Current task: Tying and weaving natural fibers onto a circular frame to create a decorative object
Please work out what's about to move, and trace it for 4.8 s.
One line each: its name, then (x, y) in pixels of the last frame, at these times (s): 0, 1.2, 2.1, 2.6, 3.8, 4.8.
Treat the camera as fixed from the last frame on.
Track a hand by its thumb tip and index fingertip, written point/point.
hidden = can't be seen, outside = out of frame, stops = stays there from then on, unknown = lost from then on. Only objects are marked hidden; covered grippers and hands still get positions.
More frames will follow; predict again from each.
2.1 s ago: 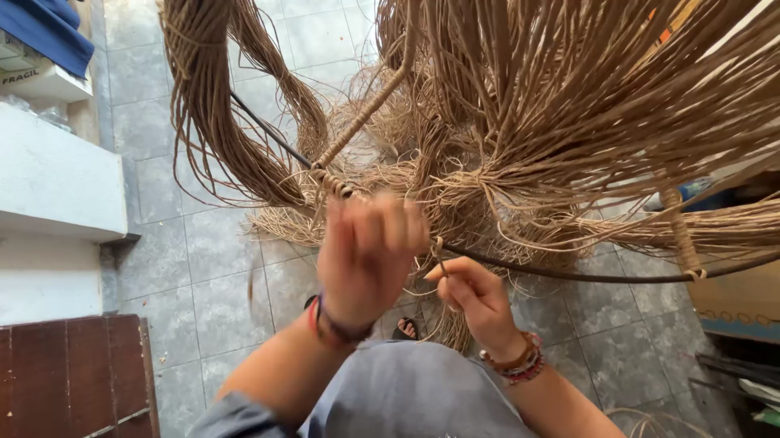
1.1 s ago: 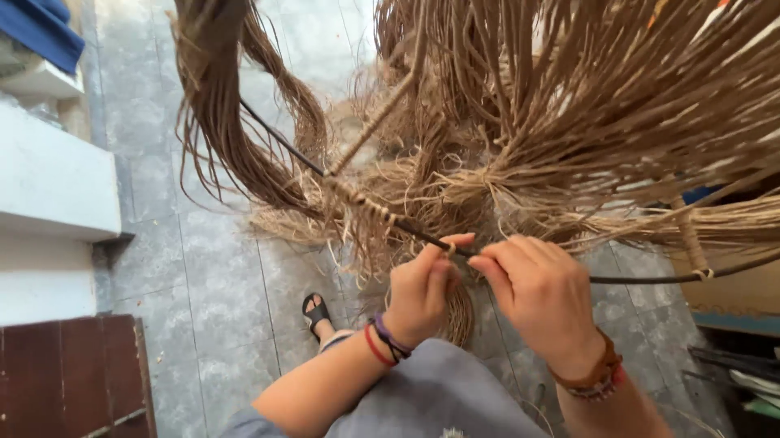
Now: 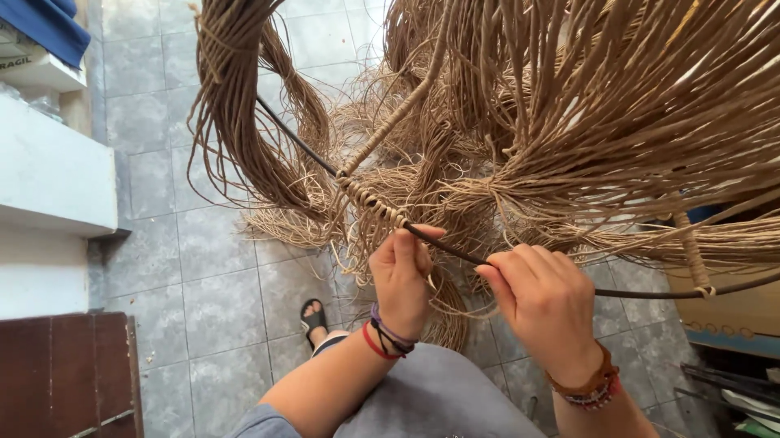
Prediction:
left hand: (401, 229)/(440, 231) outside outside outside outside outside
right hand: (481, 267)/(495, 270) outside outside outside outside outside

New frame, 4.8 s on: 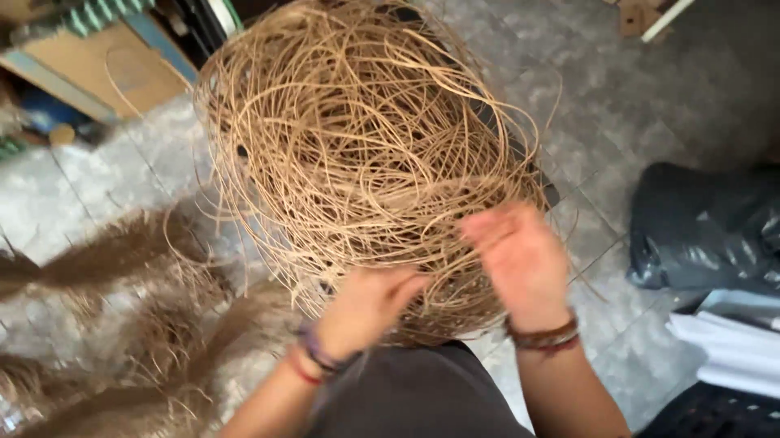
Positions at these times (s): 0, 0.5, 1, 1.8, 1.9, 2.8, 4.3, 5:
tan fiber strand: (441, 258) (401, 283) (381, 356) outside outside outside outside outside
left hand: (429, 282)/(412, 300) (383, 278)/(414, 289) (371, 357)/(379, 299) outside outside outside outside outside
right hand: (528, 211)/(497, 212) (414, 326)/(397, 321) (381, 391)/(394, 417) outside outside outside outside outside

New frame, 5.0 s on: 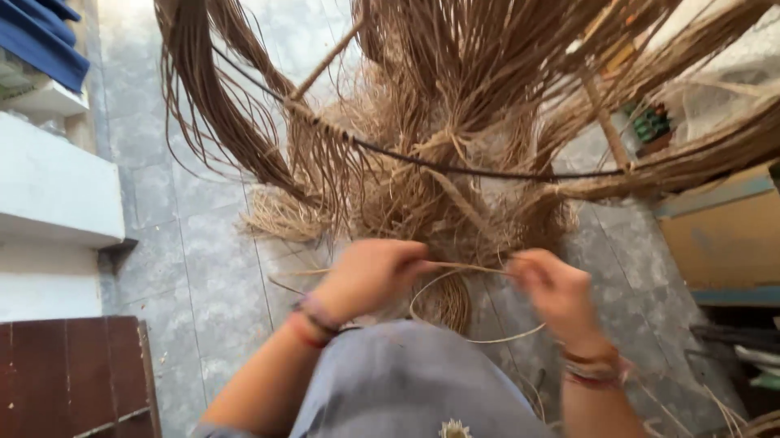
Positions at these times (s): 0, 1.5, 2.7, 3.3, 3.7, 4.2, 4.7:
tan fiber strand: (466, 266) (449, 272) (452, 268) (457, 245) (452, 251) (419, 250) (385, 263)
left hand: (430, 266)/(416, 268) (408, 259)/(408, 249) (405, 247)/(406, 231) (373, 253)/(368, 255) (381, 256)/(387, 262) (346, 265)/(346, 265) (348, 292)/(368, 235)
right hand: (522, 265)/(514, 267) (498, 296)/(484, 291) (513, 294)/(504, 291) (552, 267)/(549, 274) (520, 260)/(521, 267) (488, 258)/(494, 265) (415, 263)/(425, 269)

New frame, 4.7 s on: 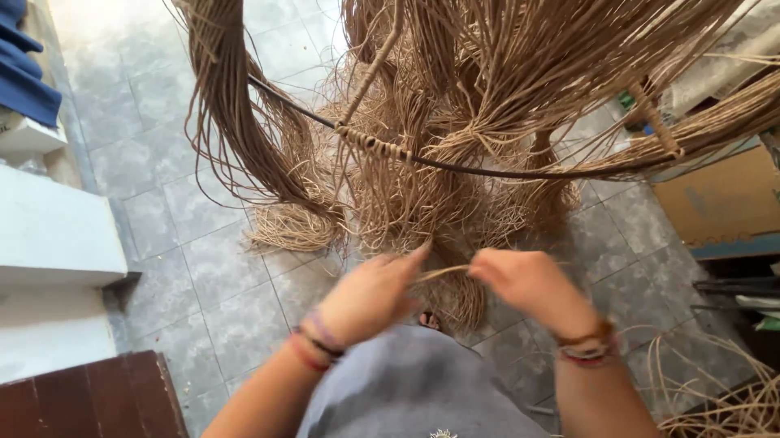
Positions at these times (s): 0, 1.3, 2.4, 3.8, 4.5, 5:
tan fiber strand: (444, 271) (503, 237) (524, 191) (522, 202) (520, 199) (515, 197)
left hand: (412, 304)/(425, 245) (447, 260)/(461, 254) (541, 225)/(540, 220) (520, 212)/(525, 187) (507, 215)/(512, 158) (439, 251)/(436, 190)
right hand: (473, 267)/(482, 271) (548, 224)/(527, 209) (518, 237)/(516, 235) (516, 227)/(514, 230) (511, 227)/(510, 218) (504, 221)/(498, 222)

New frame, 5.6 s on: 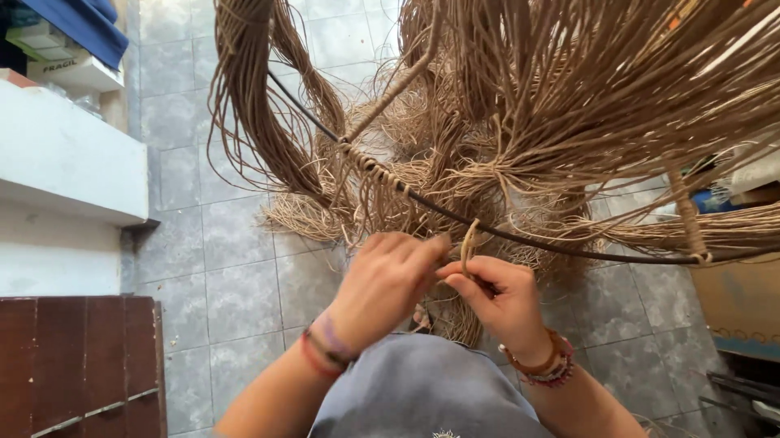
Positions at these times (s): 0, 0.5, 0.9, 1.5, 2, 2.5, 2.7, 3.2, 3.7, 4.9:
tan fiber strand: (467, 249) (462, 237) (450, 248) (458, 250) (448, 240) (452, 226) (447, 228) (415, 213) (419, 221) hidden
left hand: (439, 271)/(444, 248) (445, 292)/(460, 250) (391, 196)/(414, 249) (380, 121)/(392, 177) (394, 309)/(422, 336) (439, 219)/(467, 209) (432, 227)/(460, 247) (415, 214)/(440, 207) (421, 248)/(429, 257) outside
right hand: (451, 274)/(441, 273) (450, 271)/(451, 281) (462, 266)/(463, 267) (462, 274)/(448, 288) (444, 248)/(424, 246) (468, 252)/(488, 207) (468, 237)/(477, 237) (475, 245)/(487, 244) (467, 240)/(473, 232) outside

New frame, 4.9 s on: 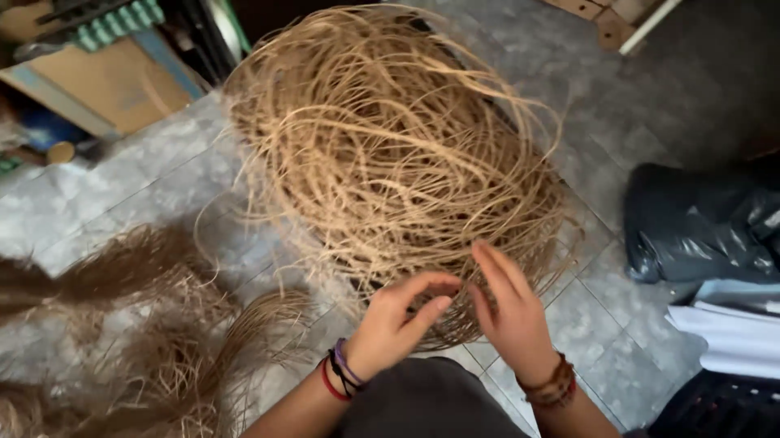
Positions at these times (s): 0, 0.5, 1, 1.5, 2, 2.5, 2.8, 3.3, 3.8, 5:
tan fiber strand: hidden (483, 195) (484, 191) (468, 214) (449, 215) (467, 196) (441, 228) (472, 206) (424, 188) outside
left hand: (447, 299)/(458, 283) (430, 180)/(456, 200) (467, 182)/(484, 192) (469, 262)/(475, 233) (455, 262)/(427, 270) (477, 157)/(497, 183) (424, 287)/(414, 281) (463, 234)/(448, 261) (442, 201)/(446, 160) outside
right hand: (470, 287)/(473, 249) (476, 200)/(480, 193) (470, 258)/(471, 248) (473, 233)/(463, 219) (472, 189)/(435, 187) (426, 243)/(425, 258) (474, 185)/(452, 181) (479, 186)/(429, 186) (421, 232)/(413, 223) outside

